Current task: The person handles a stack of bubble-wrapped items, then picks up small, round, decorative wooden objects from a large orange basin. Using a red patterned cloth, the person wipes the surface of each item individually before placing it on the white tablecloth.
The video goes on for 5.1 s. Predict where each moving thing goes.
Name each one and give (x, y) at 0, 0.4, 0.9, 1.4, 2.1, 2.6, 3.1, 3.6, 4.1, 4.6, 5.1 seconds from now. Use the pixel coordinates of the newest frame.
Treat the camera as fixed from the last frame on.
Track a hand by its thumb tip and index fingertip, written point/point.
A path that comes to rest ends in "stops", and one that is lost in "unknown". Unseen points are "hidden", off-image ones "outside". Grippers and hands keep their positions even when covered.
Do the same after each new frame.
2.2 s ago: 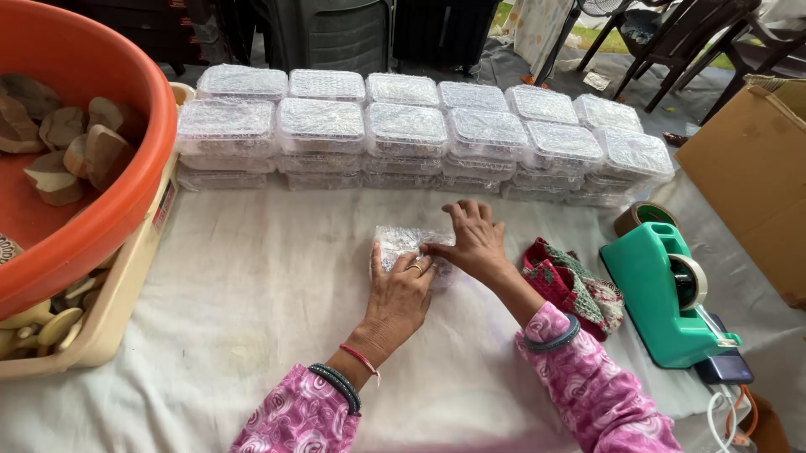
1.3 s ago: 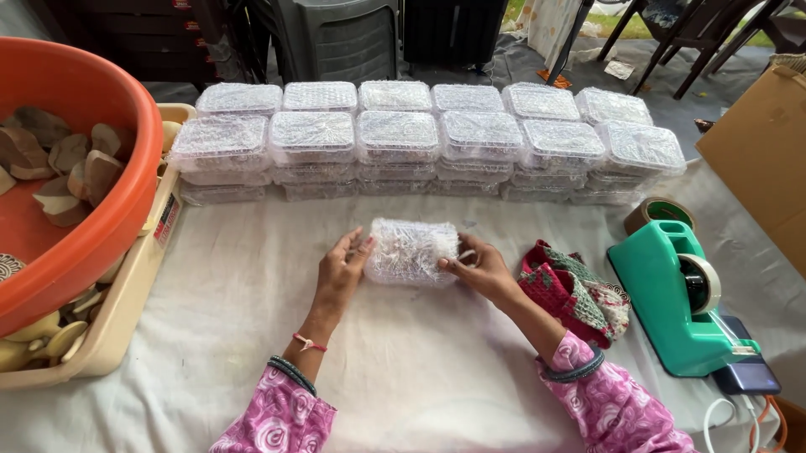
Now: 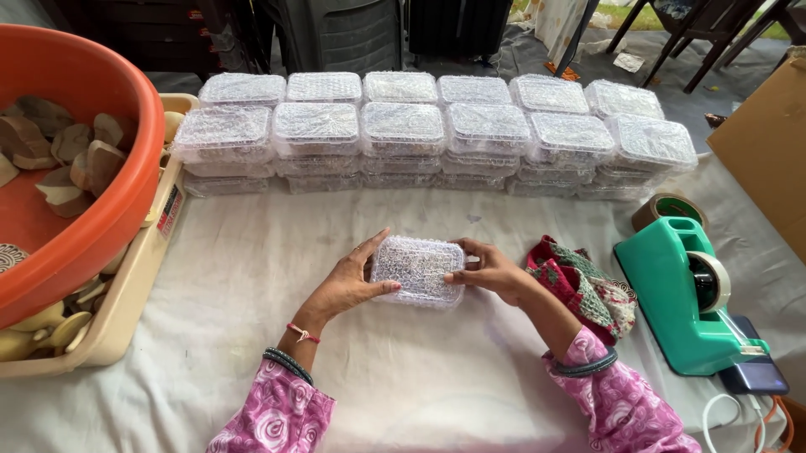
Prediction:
bubble-wrapped clear plastic box: (418, 271) (425, 264) (425, 266) (432, 262) (437, 259) (438, 263) (436, 264) (433, 266) (437, 274) stops
left hand: (402, 292)/(388, 229) (394, 274)/(387, 231) (405, 281)/(390, 231) (398, 260)/(388, 232) (396, 275)/(397, 234) (405, 281)/(393, 232) (412, 280)/(396, 235) (416, 284)/(394, 234) (418, 283)/(400, 237) (411, 275)/(396, 236) (399, 256)/(398, 243)
right hand: (449, 280)/(444, 248) (458, 260)/(454, 237) (458, 261)/(453, 239) (466, 253)/(462, 234) (473, 247)/(468, 229) (472, 249)/(469, 230) (468, 250)/(465, 232) (465, 252)/(464, 235) (456, 255)/(454, 251) (460, 259)/(453, 248) (466, 247)/(454, 250)

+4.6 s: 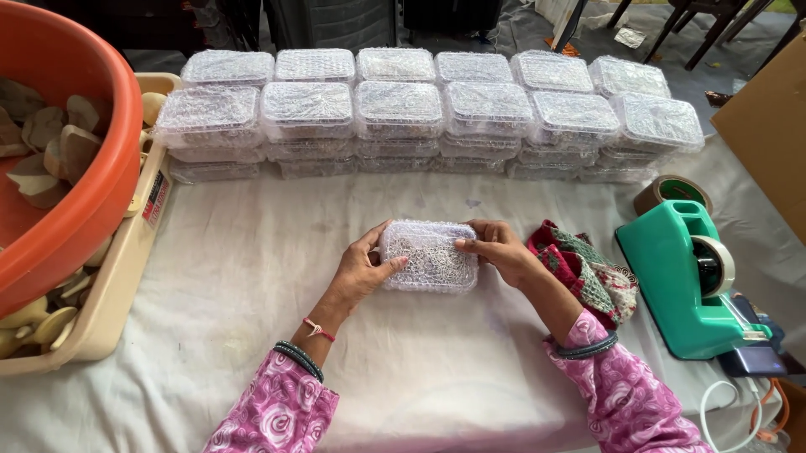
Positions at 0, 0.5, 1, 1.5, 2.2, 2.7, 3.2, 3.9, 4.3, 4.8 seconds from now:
bubble-wrapped clear plastic box: (429, 255) (428, 259) (426, 261) (424, 259) (411, 235) (416, 247) (421, 243) (432, 232) (428, 234) (420, 236)
left hand: (408, 260)/(392, 221) (395, 241)/(393, 227) (393, 240)/(394, 231) (390, 237)/(394, 232) (368, 224)/(373, 223) (373, 229)/(376, 234) (376, 228)/(377, 238) (409, 256)/(379, 214) (425, 262)/(381, 209) (418, 264)/(377, 210)
right hand: (458, 243)/(451, 232) (464, 231)/(452, 233) (458, 236)/(448, 234) (458, 242)/(445, 227) (450, 262)/(448, 205) (446, 272)/(449, 207) (436, 270)/(449, 199) (450, 251)/(462, 199) (439, 260)/(453, 207) (452, 263)/(453, 208)

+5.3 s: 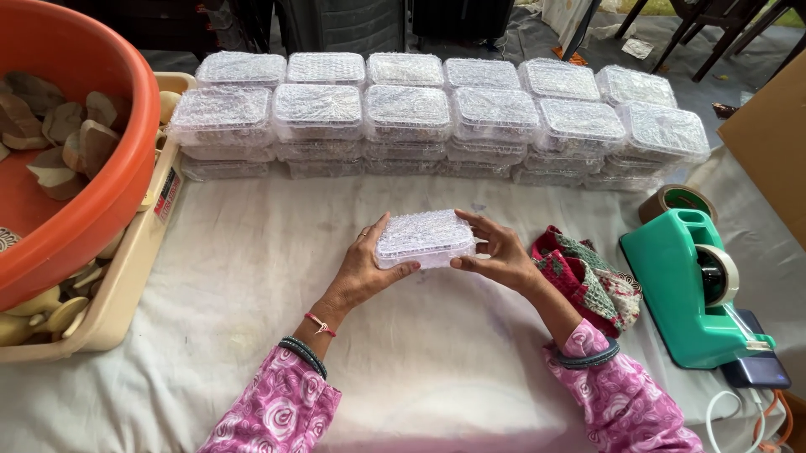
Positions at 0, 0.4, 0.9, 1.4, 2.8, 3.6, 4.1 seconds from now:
right hand: (455, 264)/(456, 212) (454, 264)/(455, 212) (460, 256)/(462, 207) (460, 256)/(462, 208) (467, 252)/(471, 198) (462, 258)/(463, 207) (449, 262)/(459, 208)

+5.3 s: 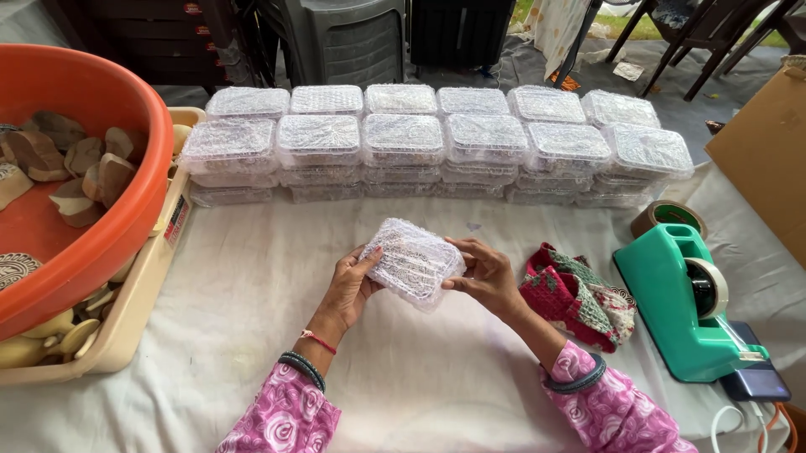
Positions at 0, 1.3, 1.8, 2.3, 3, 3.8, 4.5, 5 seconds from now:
bubble-wrapped clear plastic box: (411, 262) (431, 281) (427, 278) (437, 255) (430, 265) (434, 265) (428, 273) (430, 277)
left hand: (379, 248)/(389, 244) (422, 279)/(424, 267) (409, 266)/(417, 261) (417, 271)/(414, 249) (398, 267)/(397, 254) (405, 263)/(410, 259) (399, 266)/(404, 262) (403, 270)/(405, 266)
right hand: (445, 283)/(446, 239) (455, 252)/(448, 233) (455, 257)/(447, 239) (468, 244)/(465, 230) (468, 241)/(458, 250) (634, 166)/(650, 117) (646, 165)/(622, 110) (658, 156)/(620, 110)

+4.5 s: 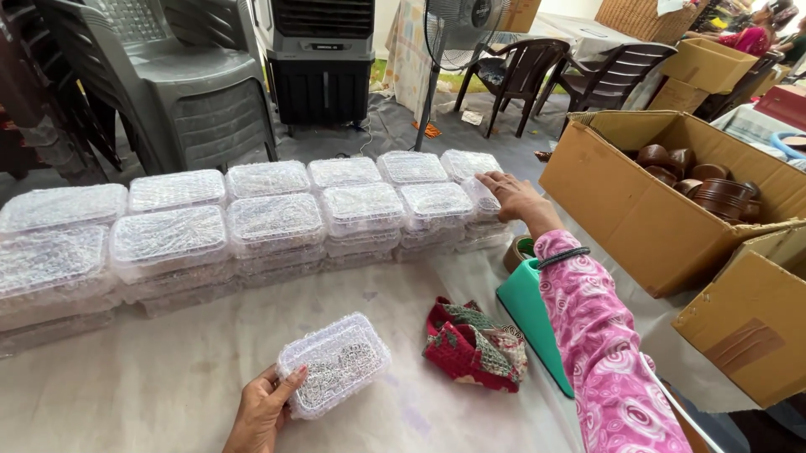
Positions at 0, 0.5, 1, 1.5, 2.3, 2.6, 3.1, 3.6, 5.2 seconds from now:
bubble-wrapped clear plastic box: (332, 365) (337, 371) (336, 372) (334, 364) (324, 347) (297, 347) (246, 305) (55, 168) (72, 196)
left hand: (298, 369)/(305, 358) (304, 373)/(306, 363) (305, 374)/(307, 363) (304, 369)/(307, 356) (288, 356)/(296, 345) (257, 356)/(269, 347) (142, 344)/(179, 326) (225, 350)/(225, 346) (231, 345)/(230, 331)
right hand: (506, 218)/(477, 173) (512, 209)/(476, 174) (498, 207)/(468, 176) (513, 196)/(511, 159) (442, 202)/(455, 173) (344, 393)/(299, 316) (284, 352)/(255, 277) (81, 203)/(78, 137) (339, 402)/(323, 389)

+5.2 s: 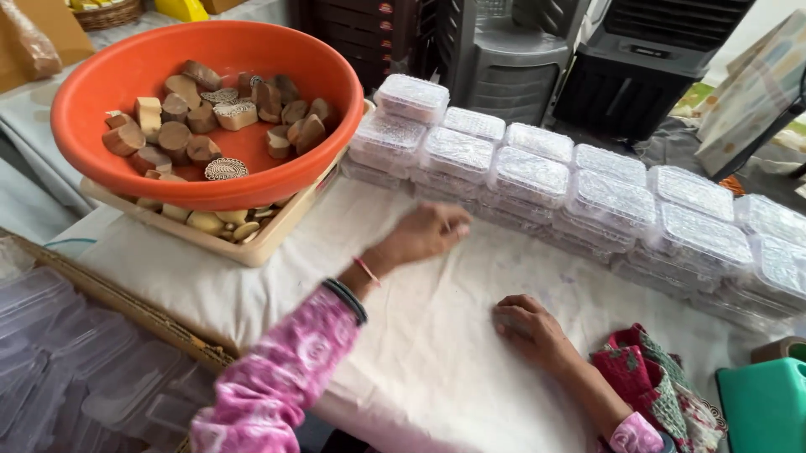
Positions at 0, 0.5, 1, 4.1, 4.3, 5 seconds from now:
left hand: (465, 230)/(467, 222) (223, 129)/(209, 99) (207, 160)/(195, 143) unknown
right hand: (501, 327)/(495, 310) (503, 328)/(499, 314) (501, 326)/(497, 311) (501, 329)/(496, 316) (502, 333)/(497, 321) (625, 369)/(641, 337)

